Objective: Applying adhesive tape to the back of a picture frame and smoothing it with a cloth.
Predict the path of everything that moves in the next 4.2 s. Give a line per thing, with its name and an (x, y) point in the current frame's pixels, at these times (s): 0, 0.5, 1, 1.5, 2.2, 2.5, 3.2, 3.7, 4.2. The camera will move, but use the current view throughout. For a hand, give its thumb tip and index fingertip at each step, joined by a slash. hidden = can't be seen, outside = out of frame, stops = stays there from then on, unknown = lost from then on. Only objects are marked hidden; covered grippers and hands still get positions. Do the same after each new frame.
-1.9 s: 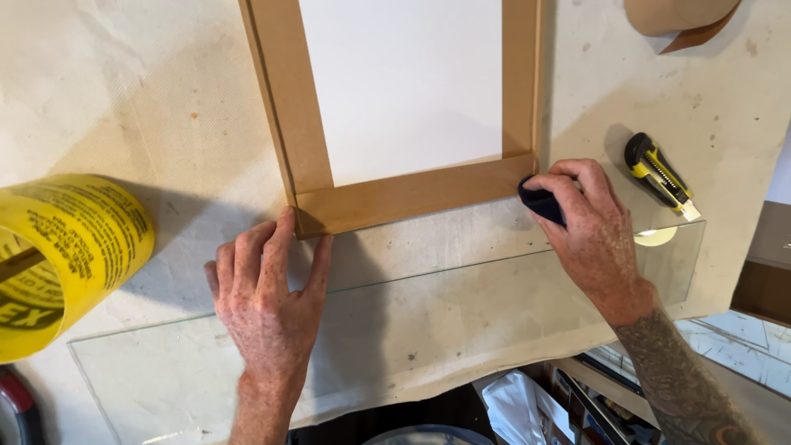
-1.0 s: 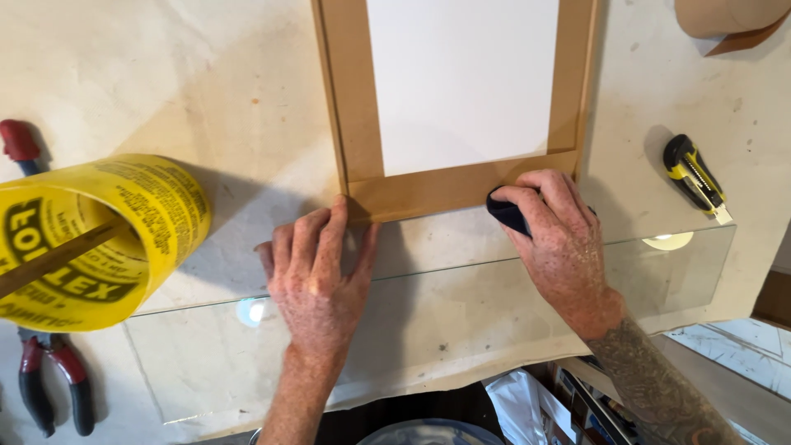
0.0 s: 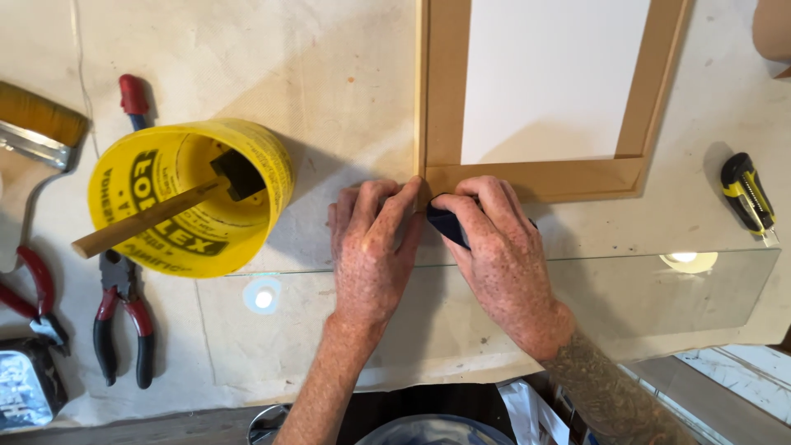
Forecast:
dark cloth: (447, 224) (440, 219) (513, 216) (529, 215) (546, 212) (560, 211) (599, 209) (657, 207) (638, 210)
left hand: (415, 208)/(416, 180) (417, 202)/(423, 180) (424, 203)/(426, 190) (422, 201)/(426, 188) (417, 202)/(428, 186) (419, 199)/(426, 189) (424, 196)/(430, 190) (422, 196)/(432, 192) (414, 202)/(426, 194)
right hand: (439, 218)/(440, 199) (440, 212)/(438, 203) (508, 220)/(505, 199) (518, 209)/(521, 196) (537, 208)/(538, 195) (552, 205)/(553, 194) (578, 199)/(593, 186) (642, 198)/(651, 185) (632, 227)/(638, 184)

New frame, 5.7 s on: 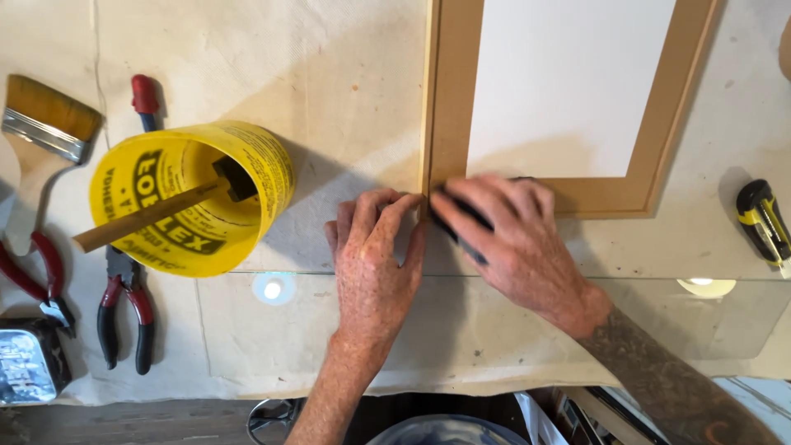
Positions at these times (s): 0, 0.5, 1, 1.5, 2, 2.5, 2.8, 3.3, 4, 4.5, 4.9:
dark cloth: (462, 220) (488, 164) (439, 170) (423, 133) (453, 125) (459, 135) (475, 137) (624, 151) (702, 138) (715, 119) (736, 107)
left hand: (416, 224)/(416, 199) (418, 227)/(410, 227) (461, 246)/(445, 220) (458, 241)/(438, 218) (459, 251)/(439, 223) (454, 248)/(434, 222) (456, 244)/(441, 222) (455, 242)/(443, 218) (589, 263)/(597, 226) (606, 250)/(609, 220) (602, 255)/(611, 223)
right hand: (461, 223)/(438, 192) (482, 183)/(458, 167) (440, 188)/(424, 186) (445, 153)/(415, 157) (461, 152)/(441, 142) (454, 197)/(429, 205) (465, 202)/(459, 212) (613, 201)/(583, 212) (674, 199)/(639, 195) (677, 199)/(649, 199) (686, 188)/(650, 197)

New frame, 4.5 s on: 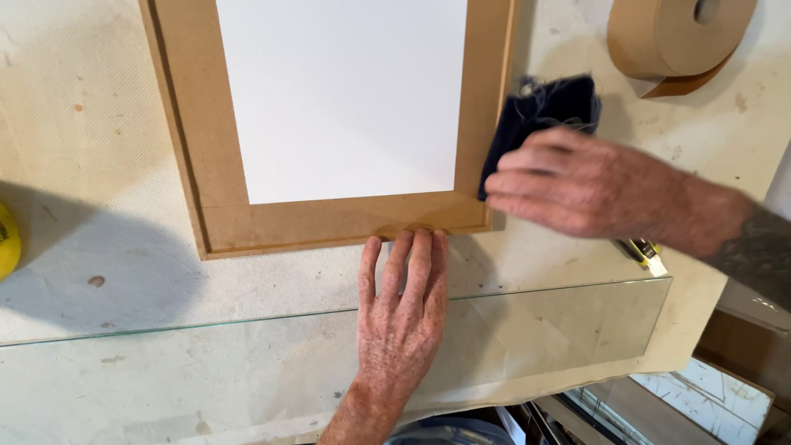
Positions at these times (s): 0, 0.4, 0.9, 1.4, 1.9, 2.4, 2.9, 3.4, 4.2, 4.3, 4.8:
dark cloth: (541, 117) (547, 103) (478, 215) (406, 219) (311, 236) (379, 225) (683, 193) (696, 197) stops
wooden picture frame: (342, 72) (342, 72) (342, 72) (342, 72) (342, 72) (342, 72) (342, 72) (361, 29) (349, 39) (353, 83) (344, 87)
left hand: (428, 274)/(437, 238) (427, 280)/(439, 241) (310, 287)/(295, 262) (196, 255)/(194, 237) (185, 267)/(182, 242) (214, 291)/(205, 259) (370, 340)/(362, 289) (402, 265)/(386, 240) outside outside outside
right hand: (529, 205)/(495, 207) (530, 194)/(491, 207) (488, 241)/(482, 213) (398, 239)/(388, 235) (293, 253)/(277, 255) (374, 252)/(370, 248) (729, 175)/(738, 164) outside (435, 299)/(434, 297) (414, 307)/(409, 294) (393, 320)/(365, 306)

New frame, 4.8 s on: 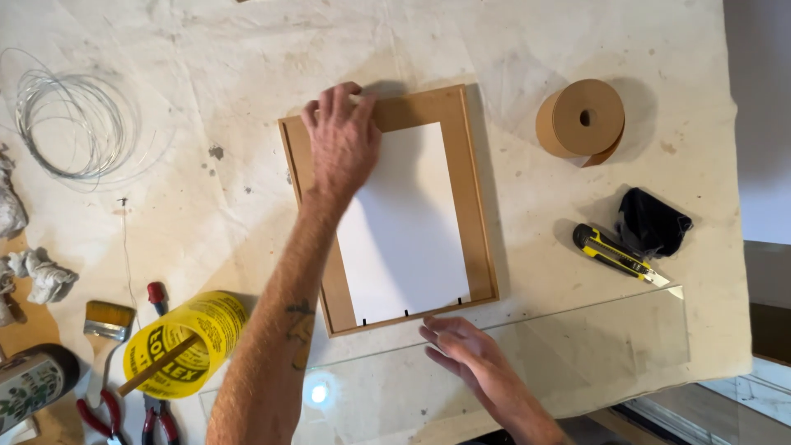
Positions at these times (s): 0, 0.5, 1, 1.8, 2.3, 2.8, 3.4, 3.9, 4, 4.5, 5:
left hand: (367, 127)/(380, 97) (444, 122)/(461, 113) (338, 238)/(325, 212) (340, 251)/(314, 226) (326, 227)/(305, 204) (333, 170)/(298, 150) (353, 173)/(314, 142) (563, 173)/(630, 95) (553, 162)/(624, 104) (581, 172)/(634, 97) (562, 170)/(640, 94)
right hand: (442, 338)/(427, 333) (496, 307)/(501, 287) (460, 171)/(474, 127) (460, 124)/(465, 108) (467, 95)/(469, 82) (461, 179)/(478, 148) (472, 195)/(500, 158) (606, 299)/(601, 285) (613, 298)/(606, 285) (616, 253)/(612, 236) (611, 265)/(604, 253)

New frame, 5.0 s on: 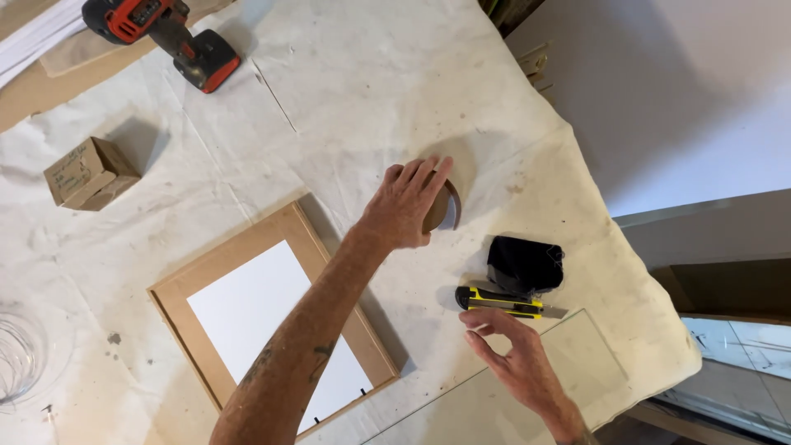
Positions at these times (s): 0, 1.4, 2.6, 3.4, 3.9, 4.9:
roll of brown paper tape: (424, 201) (300, 435) (313, 433) stops
left hand: (426, 238)/(450, 162) outside outside outside outside outside
right hand: (468, 334)/(462, 321) outside/(295, 415) outside/(307, 411) stops

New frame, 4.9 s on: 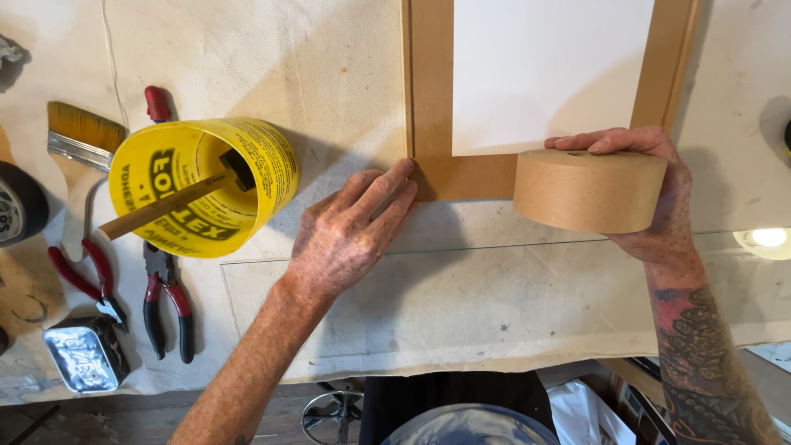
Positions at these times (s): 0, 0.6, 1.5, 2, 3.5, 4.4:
roll of brown paper tape: (590, 190) (625, 188) (780, 175) (747, 176) (767, 178) outside
left hand: (399, 191)/(407, 187) (414, 189)/(415, 186) (422, 192)/(426, 189) (420, 192)/(422, 190) (650, 195)/(691, 140) outside
right hand: (583, 210)/(601, 152) (615, 198)/(637, 151) (757, 193)/outside (740, 200)/(769, 140) (745, 202)/outside outside

